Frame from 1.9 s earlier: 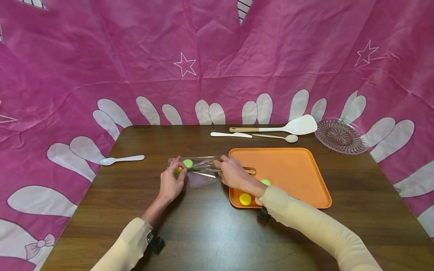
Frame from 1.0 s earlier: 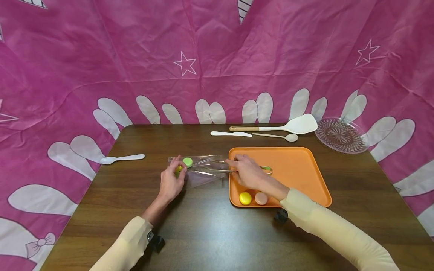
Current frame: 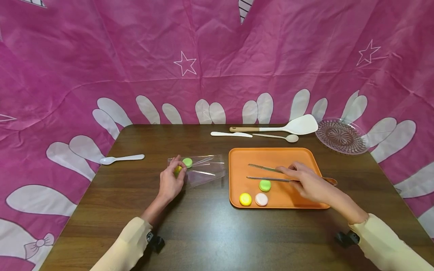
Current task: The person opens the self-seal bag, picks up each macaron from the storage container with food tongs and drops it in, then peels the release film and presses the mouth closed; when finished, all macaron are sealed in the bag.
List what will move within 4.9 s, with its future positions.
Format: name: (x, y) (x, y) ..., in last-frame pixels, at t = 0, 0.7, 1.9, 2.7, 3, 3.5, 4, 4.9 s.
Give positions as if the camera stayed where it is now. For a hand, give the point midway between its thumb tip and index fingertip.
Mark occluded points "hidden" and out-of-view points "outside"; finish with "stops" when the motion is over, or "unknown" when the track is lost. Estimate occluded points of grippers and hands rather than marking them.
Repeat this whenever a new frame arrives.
metal food tongs: (290, 175) (317, 189) (311, 190) (310, 191) (310, 189) (305, 183) (285, 174) (251, 165)
green macaron: (265, 184) (265, 184) (265, 184) (264, 185) (265, 184) (260, 179) (243, 171) (212, 166)
right hand: (281, 177) (307, 189) (300, 191) (299, 191) (300, 189) (296, 184) (277, 174) (244, 165)

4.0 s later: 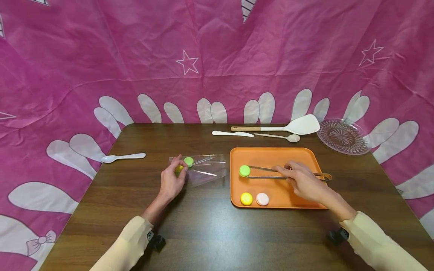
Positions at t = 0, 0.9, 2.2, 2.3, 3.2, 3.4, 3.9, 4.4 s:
metal food tongs: (286, 174) (252, 165) (225, 167) (225, 167) (223, 167) (224, 167) (237, 168) (260, 170)
green macaron: (245, 171) (213, 165) (189, 171) stops
right hand: (279, 174) (245, 165) (217, 169) (217, 169) (216, 169) (216, 169) (228, 170) (253, 170)

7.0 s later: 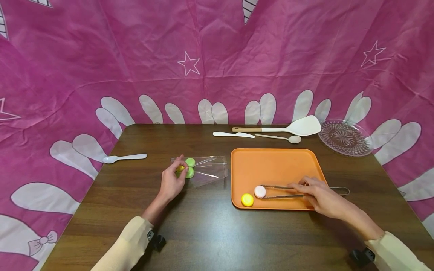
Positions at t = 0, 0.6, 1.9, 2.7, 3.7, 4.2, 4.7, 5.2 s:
metal food tongs: (304, 192) (294, 181) (239, 167) (229, 171) (225, 172) (235, 169) (251, 171) (279, 177)
pale pink macaron: (260, 191) (252, 180) (203, 173) (193, 181) (188, 184) stops
right hand: (295, 191) (286, 181) (234, 167) (222, 173) (218, 175) (227, 172) (244, 172) (270, 177)

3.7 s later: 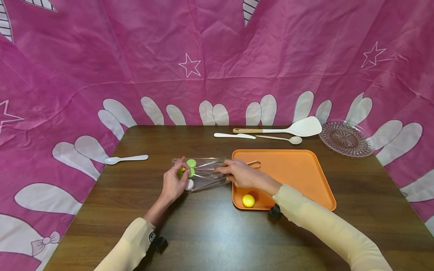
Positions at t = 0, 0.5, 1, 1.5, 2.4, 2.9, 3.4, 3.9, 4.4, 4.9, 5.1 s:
metal food tongs: (226, 172) (235, 170) (252, 171) (280, 178) (298, 195) (289, 195) (290, 192) (291, 190) (287, 183) (266, 170) (257, 169)
yellow macaron: (248, 200) (248, 200) (248, 200) (248, 200) (248, 200) (246, 199) (247, 194) (248, 191) (244, 182) (226, 170) (218, 169)
right hand: (219, 176) (228, 173) (245, 173) (271, 178) (288, 197) (279, 196) (280, 192) (281, 190) (278, 182) (257, 171) (249, 168)

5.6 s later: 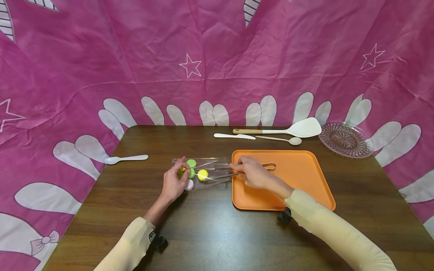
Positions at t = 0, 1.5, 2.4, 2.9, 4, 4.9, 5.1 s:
metal food tongs: (239, 169) (278, 175) (346, 188) (354, 197) (354, 205) stops
right hand: (232, 170) (268, 174) (341, 186) (353, 191) (304, 184) (211, 189) (211, 185)

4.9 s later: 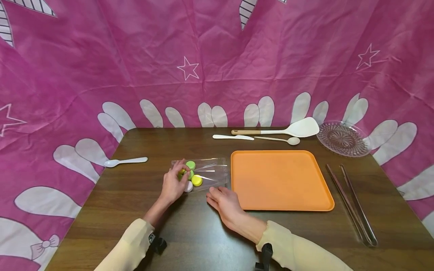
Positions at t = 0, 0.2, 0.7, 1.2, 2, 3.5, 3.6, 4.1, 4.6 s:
clear self-seal bag: (201, 174) (201, 174) (200, 174) (199, 176) (199, 177) (239, 192) (242, 200) (248, 210) (247, 208)
green macaron: (191, 174) (191, 174) (191, 174) (189, 175) (189, 178) (237, 203) (241, 214) (245, 220) (243, 219)
pale pink macaron: (189, 187) (189, 187) (189, 187) (187, 187) (188, 191) (259, 206) (262, 215) (266, 221) (265, 221)
yellow macaron: (197, 181) (197, 181) (197, 181) (197, 180) (198, 184) (249, 203) (254, 210) (257, 219) (256, 218)
green macaron: (191, 165) (191, 165) (191, 165) (190, 166) (191, 169) (224, 205) (227, 216) (232, 224) (231, 222)
yellow macaron: (182, 172) (182, 172) (182, 172) (180, 169) (181, 172) (231, 214) (234, 225) (239, 231) (237, 229)
green macaron: hidden hidden hidden (179, 180) (179, 184) (245, 212) (250, 223) (253, 227) (251, 226)
left hand: (187, 174) (187, 173) (186, 171) (200, 154) (207, 163) (213, 185) (214, 190) (220, 204) (218, 200)
right hand: (210, 190) (210, 186) (209, 182) (207, 182) (207, 187) (264, 181) (267, 185) (275, 200) (274, 197)

